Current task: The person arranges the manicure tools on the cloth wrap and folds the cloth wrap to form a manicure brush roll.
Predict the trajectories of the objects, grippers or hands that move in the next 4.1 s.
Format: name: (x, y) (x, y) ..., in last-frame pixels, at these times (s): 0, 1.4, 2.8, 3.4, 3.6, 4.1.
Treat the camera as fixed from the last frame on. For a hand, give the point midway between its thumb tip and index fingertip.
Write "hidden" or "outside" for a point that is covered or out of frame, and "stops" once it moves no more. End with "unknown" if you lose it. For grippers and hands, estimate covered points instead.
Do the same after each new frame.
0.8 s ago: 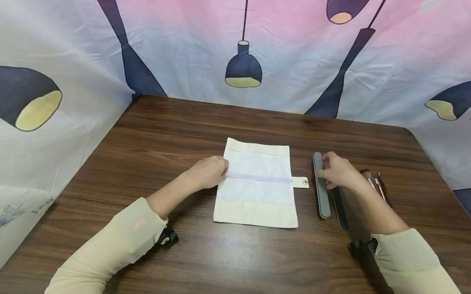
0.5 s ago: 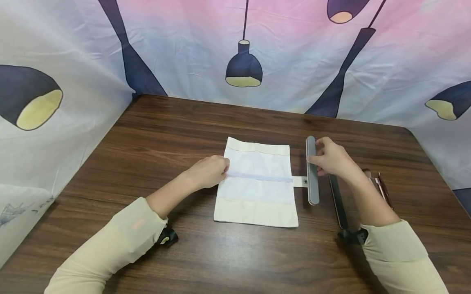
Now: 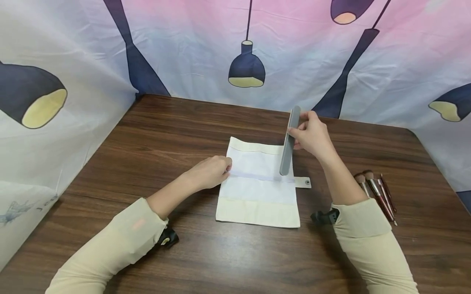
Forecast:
gray nail file: (290, 141) (242, 155) (233, 174) stops
left hand: (222, 174) (223, 173) (222, 178) (230, 175) (236, 179) (237, 181)
right hand: (289, 121) (242, 138) (234, 157) (314, 162) (332, 177) (332, 185)

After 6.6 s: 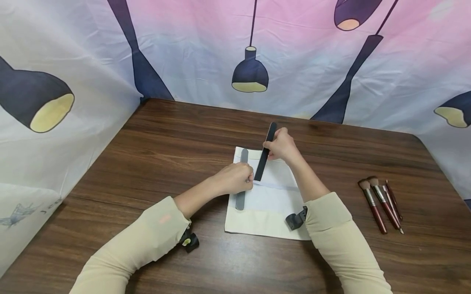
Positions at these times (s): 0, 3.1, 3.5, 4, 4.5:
black nail file: (266, 152) (261, 184) stops
red-handled makeup brush: (372, 205) hidden (365, 200) (343, 166) (309, 140)
left hand: (244, 184) (259, 190) stops

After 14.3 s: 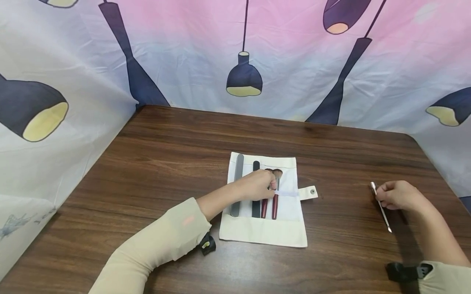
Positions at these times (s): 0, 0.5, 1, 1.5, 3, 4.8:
silver cuticle pusher: (381, 207) (349, 174) (315, 162) (294, 169) (285, 194) (285, 195)
right hand: (372, 196) (347, 166) (319, 157) (294, 161) (283, 184) unknown

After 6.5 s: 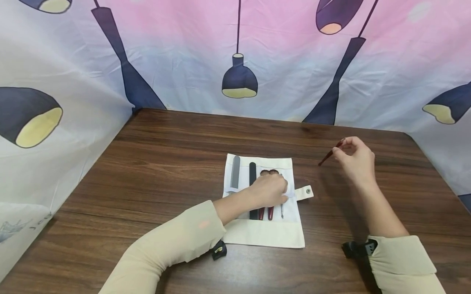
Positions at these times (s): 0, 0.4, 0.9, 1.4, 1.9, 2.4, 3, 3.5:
thin dark red manicure tool: (331, 153) (306, 160) (295, 171) (291, 181) (291, 191) (290, 197) stops
left hand: (278, 199) (278, 198) (279, 195) (280, 195) (279, 195) (278, 196) (256, 159) (224, 156)
right hand: (333, 147) (306, 152) (293, 160) (288, 168) (286, 179) (286, 185) (308, 175) (298, 240)

